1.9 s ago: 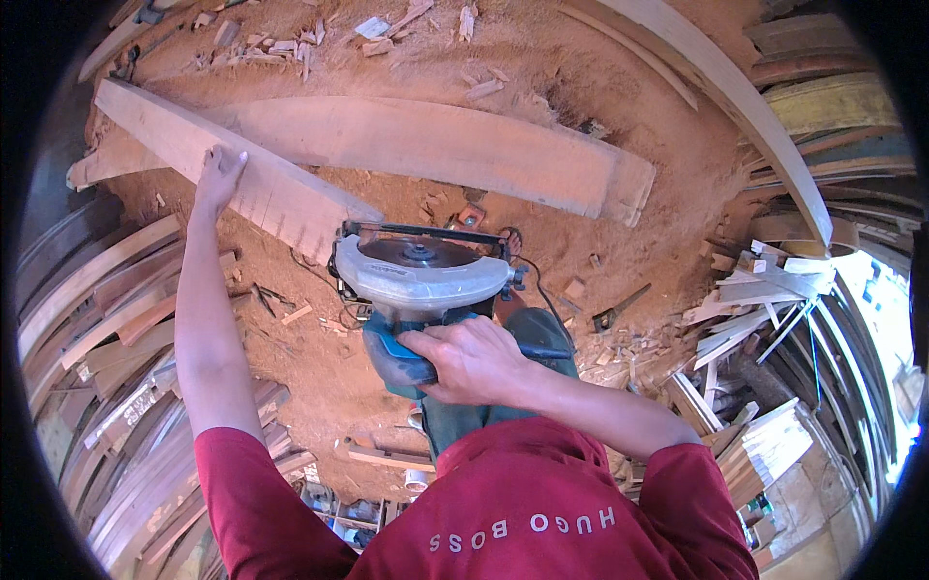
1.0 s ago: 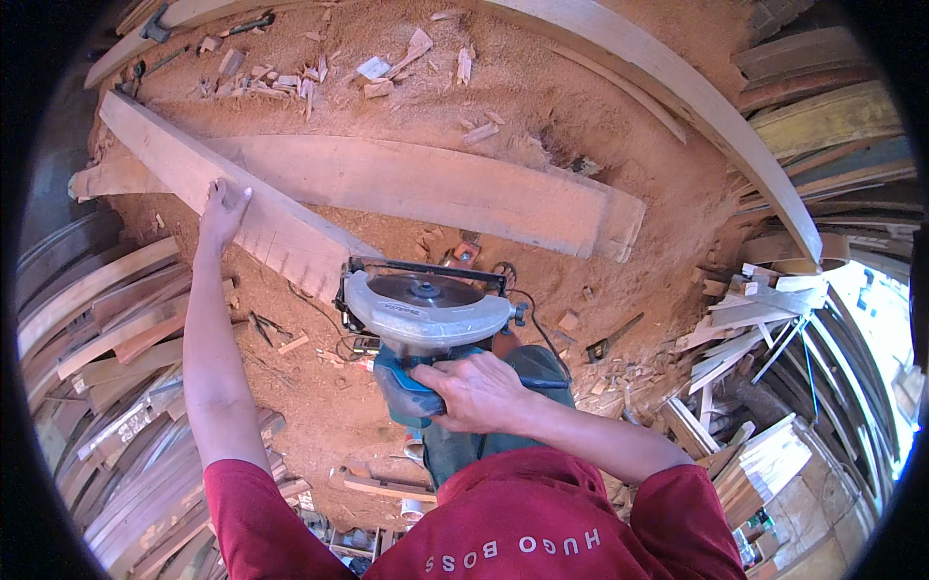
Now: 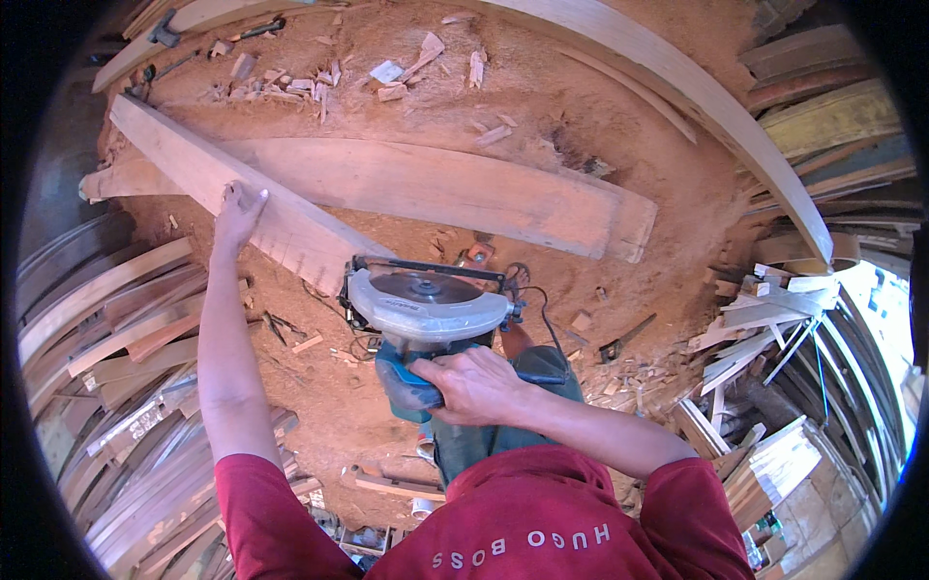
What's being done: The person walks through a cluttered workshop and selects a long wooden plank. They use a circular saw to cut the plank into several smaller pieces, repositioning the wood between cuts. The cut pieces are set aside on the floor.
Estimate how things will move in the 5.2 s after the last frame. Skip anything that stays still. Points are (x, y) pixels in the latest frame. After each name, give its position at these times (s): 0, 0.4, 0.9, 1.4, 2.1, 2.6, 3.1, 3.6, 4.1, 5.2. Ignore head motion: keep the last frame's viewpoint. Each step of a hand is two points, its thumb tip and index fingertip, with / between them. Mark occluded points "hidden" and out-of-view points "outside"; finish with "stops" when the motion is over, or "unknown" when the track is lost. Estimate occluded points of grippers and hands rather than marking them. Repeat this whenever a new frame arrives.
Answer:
teal and silver circular saw: (427, 313) (416, 311) (405, 308) (426, 316) (406, 309) (390, 305) (375, 301) (361, 298) (349, 292) (328, 288)
right hand: (433, 406)/(423, 376) (423, 400)/(420, 374) (409, 399)/(407, 372) (434, 409)/(421, 375) (410, 401)/(404, 372) (393, 396)/(383, 365) (377, 389)/(367, 361) (359, 384)/(353, 356) (343, 380)/(340, 352) (315, 372)/(320, 347)

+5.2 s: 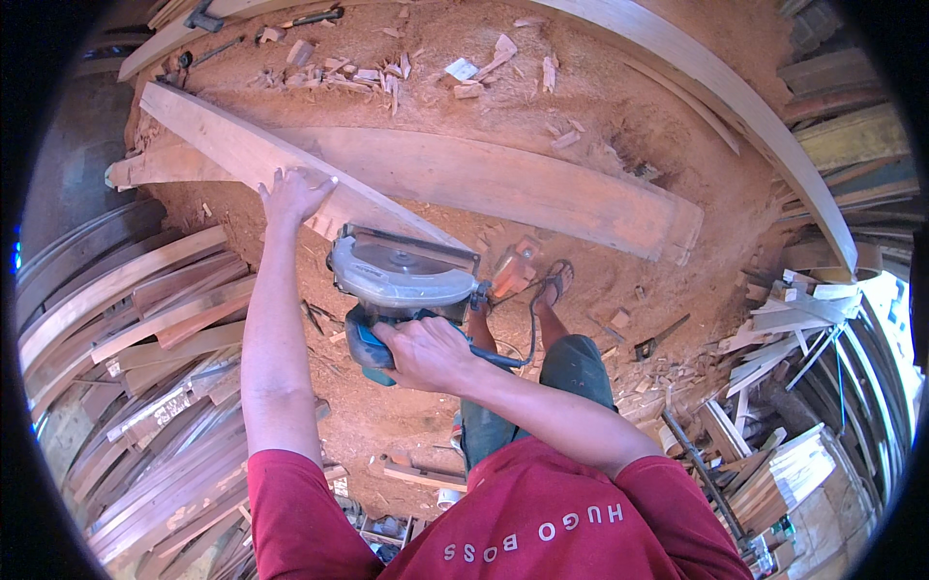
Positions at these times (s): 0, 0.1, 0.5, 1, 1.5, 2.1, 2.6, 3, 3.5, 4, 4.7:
teal and silver circular saw: (402, 281) (402, 281) (398, 280) (389, 276) (378, 273) (366, 271) (360, 269) (352, 269) (344, 266) (338, 263) (329, 263)
right hand: (386, 364)/(391, 339) (385, 363)/(390, 339) (379, 363)/(386, 338) (371, 359)/(377, 334) (362, 353)/(366, 331) (351, 349)/(354, 328) (341, 346)/(348, 328) (330, 342)/(336, 322) (321, 341)/(327, 318) (316, 339)/(318, 313) (312, 328)/(310, 311)

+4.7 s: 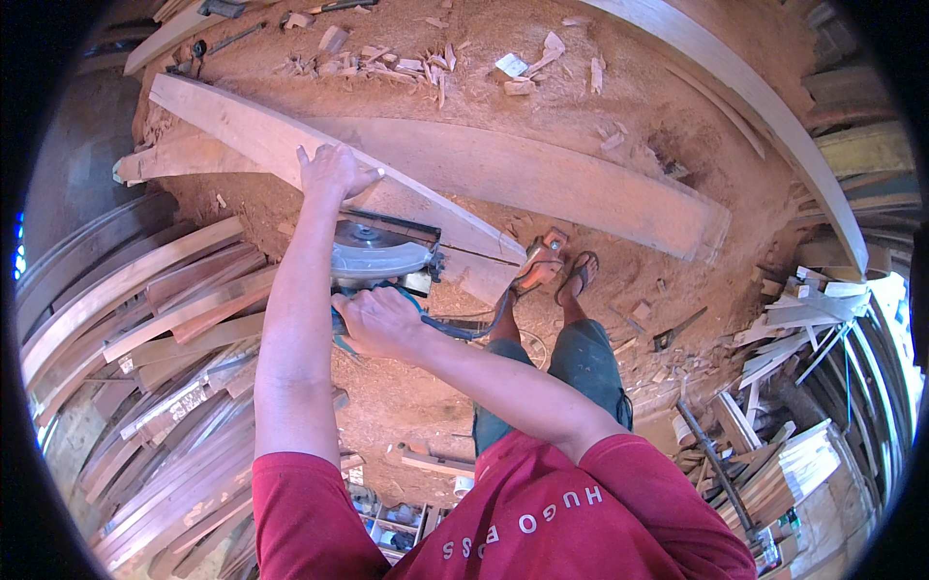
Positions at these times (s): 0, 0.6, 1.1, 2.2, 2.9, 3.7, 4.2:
teal and silver circular saw: (372, 260) (370, 257) (389, 278) (666, 425) (640, 446) (604, 439) (530, 443)
long tapered wooden plank: (340, 171) (341, 170) (342, 164) (316, 154) stops
small wooden offcut: hidden hidden hidden (477, 287) (726, 353) hidden hidden
left hand: (380, 175)/(339, 160) (380, 175)/(339, 159) (377, 170)/(344, 153) (486, 302)/(478, 289) (712, 360)/(711, 341) (353, 282)/(343, 288) (468, 323)/(466, 301)
right hand: (355, 327)/(352, 309) (347, 332)/(346, 305) (372, 348)/(371, 322) (668, 428)/(669, 424) (637, 432)/(640, 434) (596, 419)/(606, 422) (528, 433)/(526, 436)

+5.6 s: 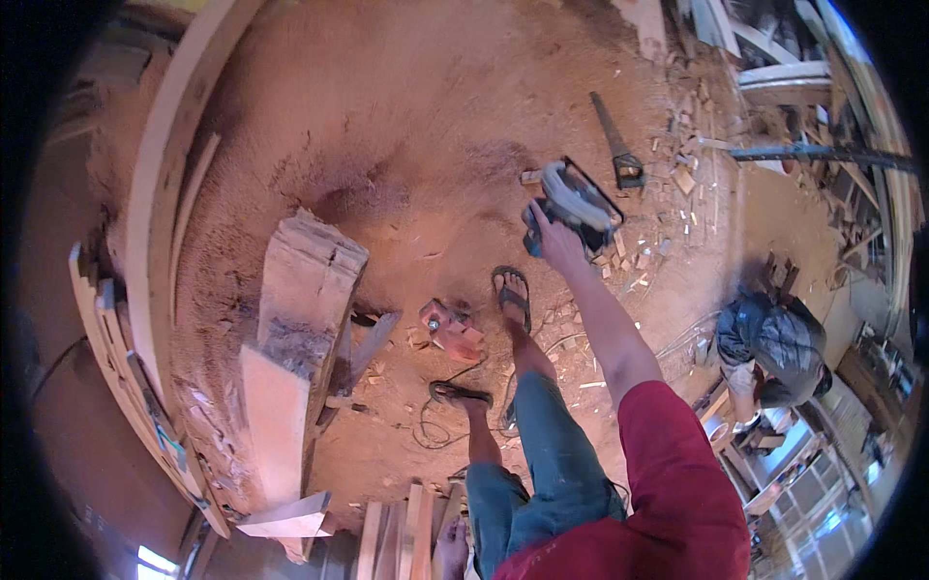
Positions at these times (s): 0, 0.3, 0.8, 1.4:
teal and silver circular saw: (576, 207) (496, 183) (491, 207) (491, 207)
left hand: (462, 524)/(462, 519) (503, 519)/(498, 514) (406, 536)/(409, 530) (277, 503)/(270, 496)
right hand: (541, 236)/(533, 201) (488, 230)/(486, 221) (450, 405)/(448, 388) (329, 516)/(330, 498)

